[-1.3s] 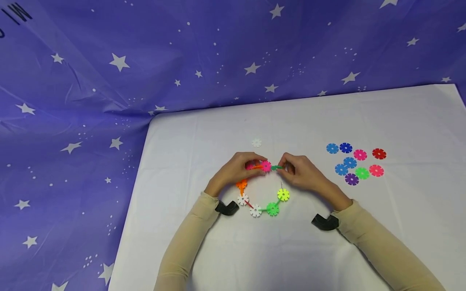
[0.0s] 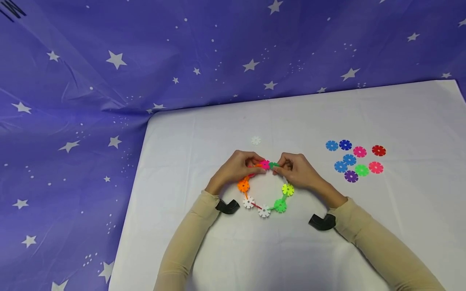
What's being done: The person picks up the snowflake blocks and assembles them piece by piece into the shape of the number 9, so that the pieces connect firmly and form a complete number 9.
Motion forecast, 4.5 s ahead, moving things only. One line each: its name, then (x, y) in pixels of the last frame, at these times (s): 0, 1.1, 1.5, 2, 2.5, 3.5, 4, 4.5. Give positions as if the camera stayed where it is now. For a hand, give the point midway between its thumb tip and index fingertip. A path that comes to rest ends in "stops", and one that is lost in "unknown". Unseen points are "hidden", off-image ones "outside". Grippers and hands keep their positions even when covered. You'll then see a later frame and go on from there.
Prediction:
multicolored snowflake block ring: (265, 188) (240, 190) (239, 190) (256, 181) stops
teal snowflake block: (274, 165) (246, 171) (248, 172) (265, 160) (268, 161) stops
white snowflake block: (255, 140) (256, 141) (258, 143) (277, 156) (276, 162) stops
left hand: (264, 168) (237, 171) (239, 171) (258, 161) (264, 162) (266, 159) stops
right hand: (274, 171) (258, 143) (257, 144) (277, 154) stops

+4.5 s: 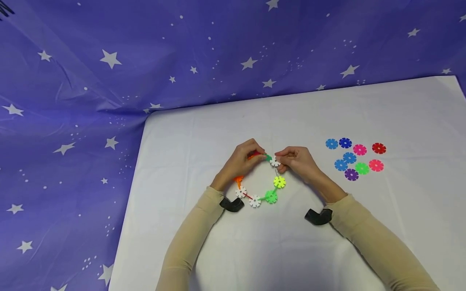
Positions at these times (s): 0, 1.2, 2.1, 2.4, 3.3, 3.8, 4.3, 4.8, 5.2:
teal snowflake block: (268, 158) (270, 156) (257, 160) (258, 160) (258, 159) (256, 157) (258, 159) stops
white snowflake block: (275, 161) (275, 158) (264, 159) (265, 162) (266, 160) (264, 159) (265, 160) stops
right hand: (276, 156) (275, 155) (274, 172) stops

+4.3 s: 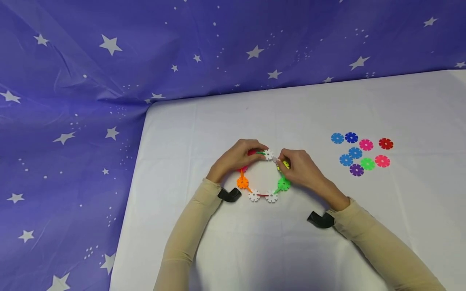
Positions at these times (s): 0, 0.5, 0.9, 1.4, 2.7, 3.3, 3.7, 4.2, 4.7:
teal snowflake block: (261, 153) (263, 155) (264, 155) (265, 153) (282, 159) (268, 188) stops
white snowflake block: (269, 154) (270, 156) (272, 156) (274, 153) (287, 165) (263, 194) stops
light blue snowflake block: (337, 138) (337, 138) (337, 138) (337, 138) (337, 138) (337, 138) (339, 138) (288, 151) (279, 151)
left hand: (266, 154) (267, 156) (269, 156) (259, 162) (255, 158) (266, 156) (266, 156) (272, 158) (272, 156)
right hand: (279, 165) (278, 165) (278, 164) (279, 160) (322, 158) (344, 139) (341, 139) (290, 152) (280, 153)

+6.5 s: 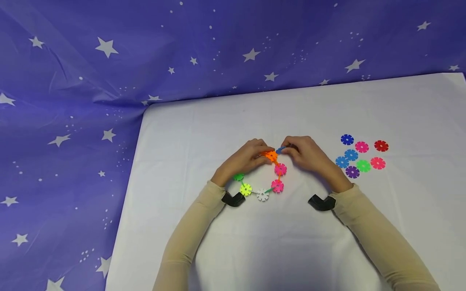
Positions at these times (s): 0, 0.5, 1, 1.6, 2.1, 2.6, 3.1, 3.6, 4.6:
dark blue snowflake block: (347, 139) (347, 139) (347, 139) (348, 139) (349, 139) (304, 140) (290, 149) stops
right hand: (281, 151) (280, 152) (281, 152) (315, 139) (346, 138) (302, 140) (289, 147) (287, 150) (360, 144)

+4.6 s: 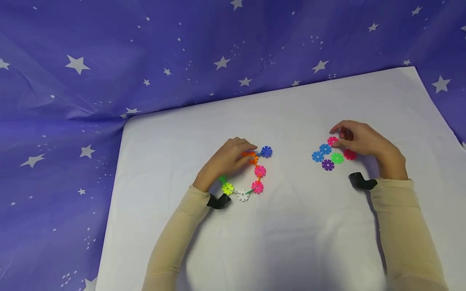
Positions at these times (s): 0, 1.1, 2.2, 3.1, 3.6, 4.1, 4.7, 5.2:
white snowflake block: (243, 195) (242, 195) (239, 194) (239, 194) hidden hidden (237, 190) (235, 189)
pink snowflake block: (333, 141) (285, 149) (272, 149) stops
light blue snowflake block: (325, 150) (325, 150) (325, 150) (325, 150) (325, 150) (323, 142) (286, 145) (282, 148)
left hand: (257, 153) (267, 154) (267, 155) (266, 154) (264, 153) (268, 153) stops
right hand: (331, 139) (290, 148) (275, 151) (273, 150) (321, 143) (323, 143) (285, 143) (280, 146)

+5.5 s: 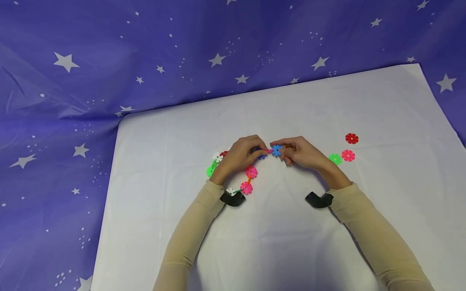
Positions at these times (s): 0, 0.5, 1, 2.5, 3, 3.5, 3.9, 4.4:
dark blue snowflake block: (262, 156) (262, 156) (260, 153) (257, 149) stops
pink snowflake block: (269, 151) (268, 151) (265, 149) (263, 148) stops
light blue snowflake block: (277, 150) (276, 150) (273, 149) (271, 148) stops
light blue snowflake block: (315, 159) (315, 159) (315, 159) (314, 149) (279, 147) stops
right hand: (275, 148) (274, 148) (320, 155) (311, 153) (280, 148) stops

